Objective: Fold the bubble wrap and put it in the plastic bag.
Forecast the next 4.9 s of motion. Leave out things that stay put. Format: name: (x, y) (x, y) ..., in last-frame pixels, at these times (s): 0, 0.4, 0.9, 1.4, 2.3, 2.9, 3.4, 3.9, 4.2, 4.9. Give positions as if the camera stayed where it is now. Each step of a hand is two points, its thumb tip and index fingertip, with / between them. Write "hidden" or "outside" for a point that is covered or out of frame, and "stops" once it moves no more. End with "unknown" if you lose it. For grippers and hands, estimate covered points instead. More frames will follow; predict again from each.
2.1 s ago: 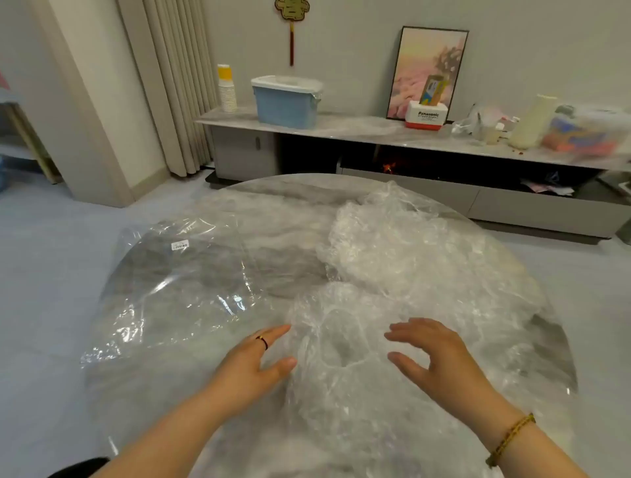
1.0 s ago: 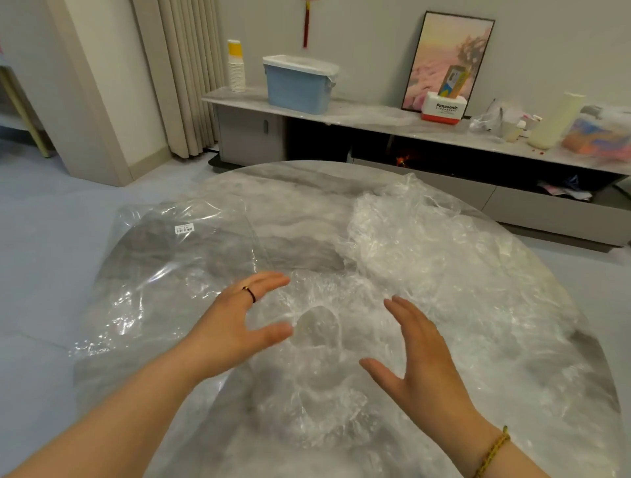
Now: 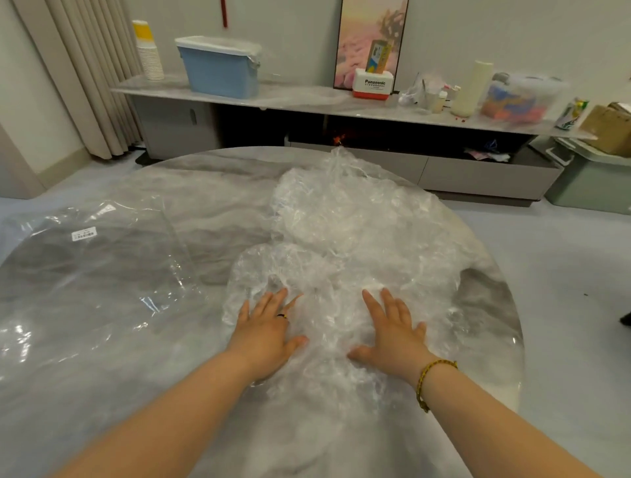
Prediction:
pile of clear plastic wrap: (360, 256) (347, 228) (356, 237) stops
clear plastic wrap piece: (276, 281) (273, 246) (277, 239) (217, 255) (222, 434) (225, 426) (225, 426) (231, 426) (238, 423) (230, 431)
left hand: (306, 331)/(287, 314) (305, 284)/(289, 274) (253, 233)/(264, 230) (191, 204)/(183, 249) (196, 459)/(198, 456) (188, 417)/(170, 420) (244, 464)/(229, 407) (230, 458)/(212, 449) outside/(213, 462) (185, 409)/(187, 413)
right hand: (343, 348)/(364, 284) (343, 290)/(351, 245) (345, 266)/(366, 227) (230, 283)/(227, 279) outside/(262, 422) (279, 418)/(302, 451) (286, 442)/(270, 390) (240, 452)/(251, 435) (284, 458)/(260, 464) (287, 391)/(282, 401)

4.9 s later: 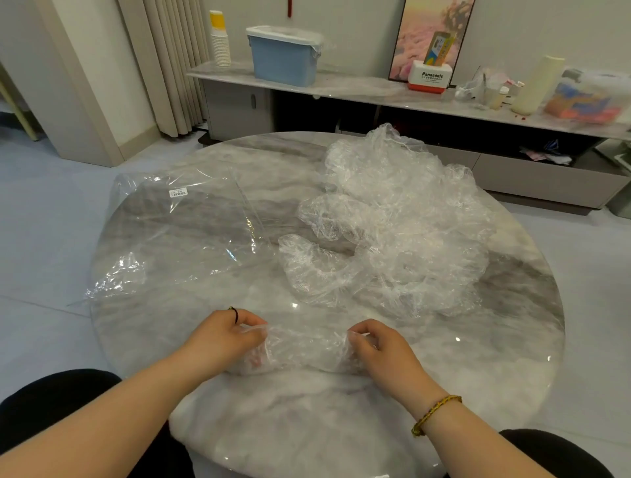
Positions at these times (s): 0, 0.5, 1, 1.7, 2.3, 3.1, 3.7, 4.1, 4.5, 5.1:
clear plastic wrap piece: (301, 350) (294, 348) (304, 345) (304, 343) (303, 364) (297, 331) (338, 238) (309, 339) (319, 337) (323, 325)
left hand: (266, 329)/(270, 330) (323, 341)/(310, 352) (302, 350)/(306, 297) (313, 335)/(305, 303) (302, 357)/(295, 328) (312, 308)/(300, 282) (323, 278)/(302, 229) (307, 378)/(297, 375) (304, 320)/(297, 309) (326, 352)/(331, 298)
right hand: (346, 329)/(342, 335) (339, 308)/(351, 302) (309, 345)/(308, 345) (311, 335)/(311, 347) (359, 321)/(354, 328) (332, 306)/(355, 281) (327, 271)/(329, 277) (311, 369)/(330, 380) (330, 332)/(337, 347) (327, 338)/(335, 301)

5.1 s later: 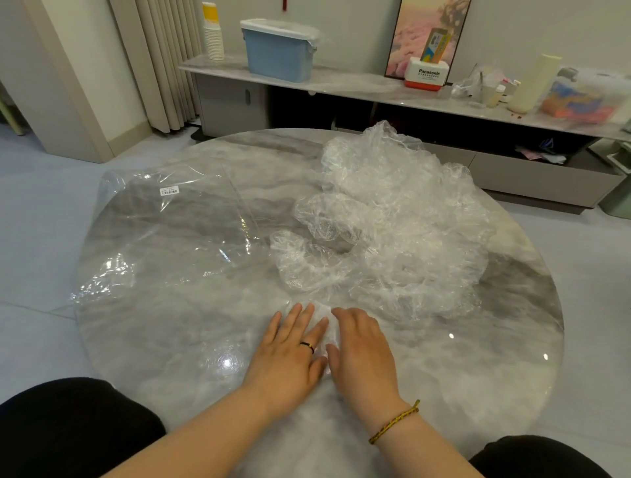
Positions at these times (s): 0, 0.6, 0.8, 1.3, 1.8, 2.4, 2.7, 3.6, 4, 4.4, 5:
clear plastic bag with label: (166, 233) (166, 233) (166, 233) (166, 233) (166, 233) (172, 217) (172, 225) (188, 231) (191, 232) (175, 234) (187, 214)
clear plastic wrap piece: (320, 330) (318, 326) (322, 333) (311, 330) (284, 316) (233, 271) (213, 262) (194, 253) (169, 293) (182, 287) (198, 213)
left hand: (324, 359)/(329, 301) (326, 343)/(324, 302) (334, 354)/(327, 303) (311, 399)/(318, 353) (271, 313)/(270, 319) (199, 235)/(206, 233) (172, 266)/(176, 260) (188, 312)/(175, 266) (157, 276)/(170, 259) (116, 281)/(139, 266) (128, 297)/(165, 214)
right hand: (325, 343)/(333, 304) (317, 355)/(317, 301) (321, 352)/(322, 312) (324, 360)/(318, 365) (284, 320)/(285, 304) (238, 276)/(231, 272) (218, 262)/(211, 261) (211, 253)/(209, 256) (187, 285)/(185, 289) (205, 284)/(202, 285) (210, 229)/(203, 224)

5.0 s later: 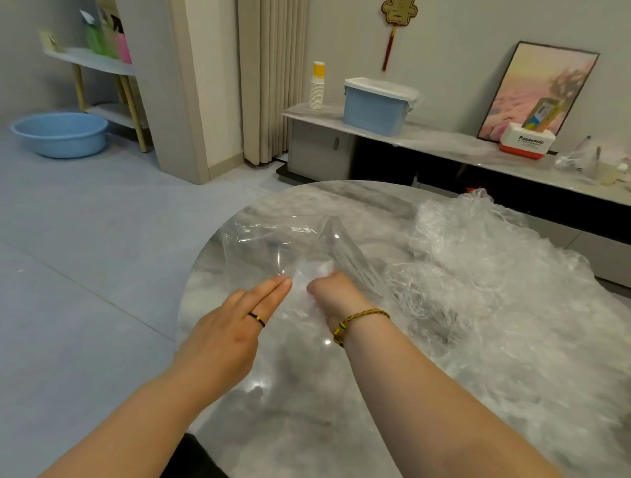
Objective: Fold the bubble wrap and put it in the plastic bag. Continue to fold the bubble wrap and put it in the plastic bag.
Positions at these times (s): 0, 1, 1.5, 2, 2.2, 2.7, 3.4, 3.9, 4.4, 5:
clear plastic bag with label: (296, 276) (307, 305) (309, 300) (311, 301) (302, 302) (284, 297) (292, 299) stops
clear plastic wrap piece: (311, 281) (276, 273) (271, 249) (262, 248) (256, 248) stops
clear plastic wrap piece: (409, 330) (409, 330) (409, 330) (409, 330) (409, 330) (409, 330) (405, 334) (448, 358) (406, 412) (410, 435)
left hand: (230, 351)/(283, 279) (251, 274)/(254, 282) (252, 276)/(255, 284) (251, 274)/(254, 284) (244, 270)/(247, 278) (222, 261)/(230, 271) (345, 440)/(335, 422) (397, 409)/(384, 343) (339, 422)/(372, 414) (382, 391)/(386, 405)
right hand: (310, 291)/(302, 282) (285, 269)/(284, 273) (271, 249)/(279, 248) (259, 256)/(264, 260) (278, 266)/(276, 259) (297, 323)/(282, 319) (427, 347)/(416, 338) (510, 370)/(485, 346) (470, 476)/(445, 421) (454, 431)/(444, 443)

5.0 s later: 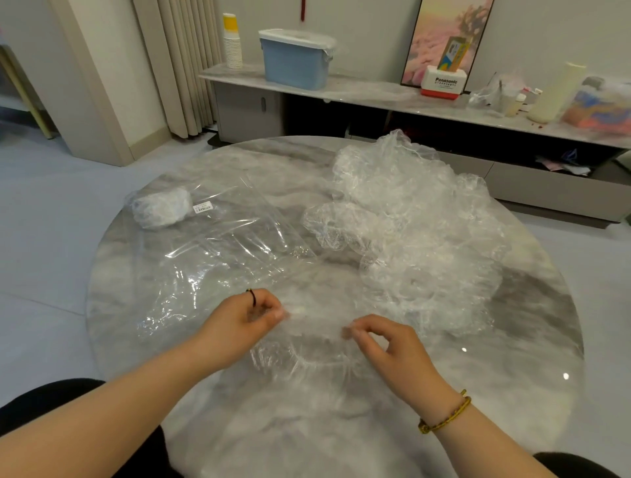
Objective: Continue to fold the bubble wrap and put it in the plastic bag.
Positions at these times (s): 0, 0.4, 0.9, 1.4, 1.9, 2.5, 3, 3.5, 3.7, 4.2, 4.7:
clear plastic wrap piece: (314, 340) (331, 371) (324, 366) (319, 350) (322, 352) (330, 353) (328, 355) (334, 370) (334, 369) (319, 358) (324, 362)
left hand: (284, 308)/(284, 317) (313, 344)/(308, 337) (284, 465)/(316, 363) (289, 346)/(272, 366) (332, 375)/(321, 347) (313, 401)/(307, 381) (303, 355)/(282, 364) (333, 381)/(345, 359) (329, 371)/(328, 360) (308, 321)/(315, 310) (335, 369)/(321, 371)
right hand: (348, 327)/(336, 337) (368, 309)/(362, 305) outside/(332, 403) (353, 363)/(366, 387) (350, 369)/(341, 345) (357, 388)/(332, 391) (366, 361)/(356, 350) (357, 330)/(365, 347) (355, 361)/(360, 342) (364, 341)/(362, 329) (374, 343)/(365, 313)

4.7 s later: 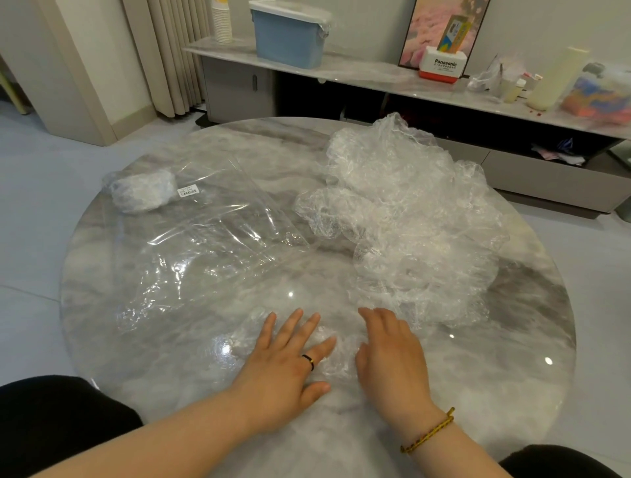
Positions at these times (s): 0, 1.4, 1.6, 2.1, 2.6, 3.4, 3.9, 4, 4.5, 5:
clear plastic wrap piece: (315, 353) (315, 352) (317, 354) (303, 299) (325, 258) (306, 337) (311, 330) (315, 337) (318, 330) (317, 329)
left hand: (327, 362)/(312, 363) (309, 335)/(309, 293) (311, 346)/(311, 309) (309, 303)/(290, 299) (301, 278)/(299, 247) (303, 376)/(274, 364) (309, 325)/(305, 308) (320, 323)/(320, 310) (310, 353)/(301, 335) (319, 340)/(306, 300)
right hand: (368, 336)/(359, 304) (356, 324)/(357, 304) (349, 318)/(350, 299) (340, 321)/(350, 327) (311, 284)/(311, 288) (310, 357)/(323, 369) (319, 326)/(330, 349) (321, 326)/(330, 346) (331, 337)/(327, 302) (328, 344)/(326, 331)

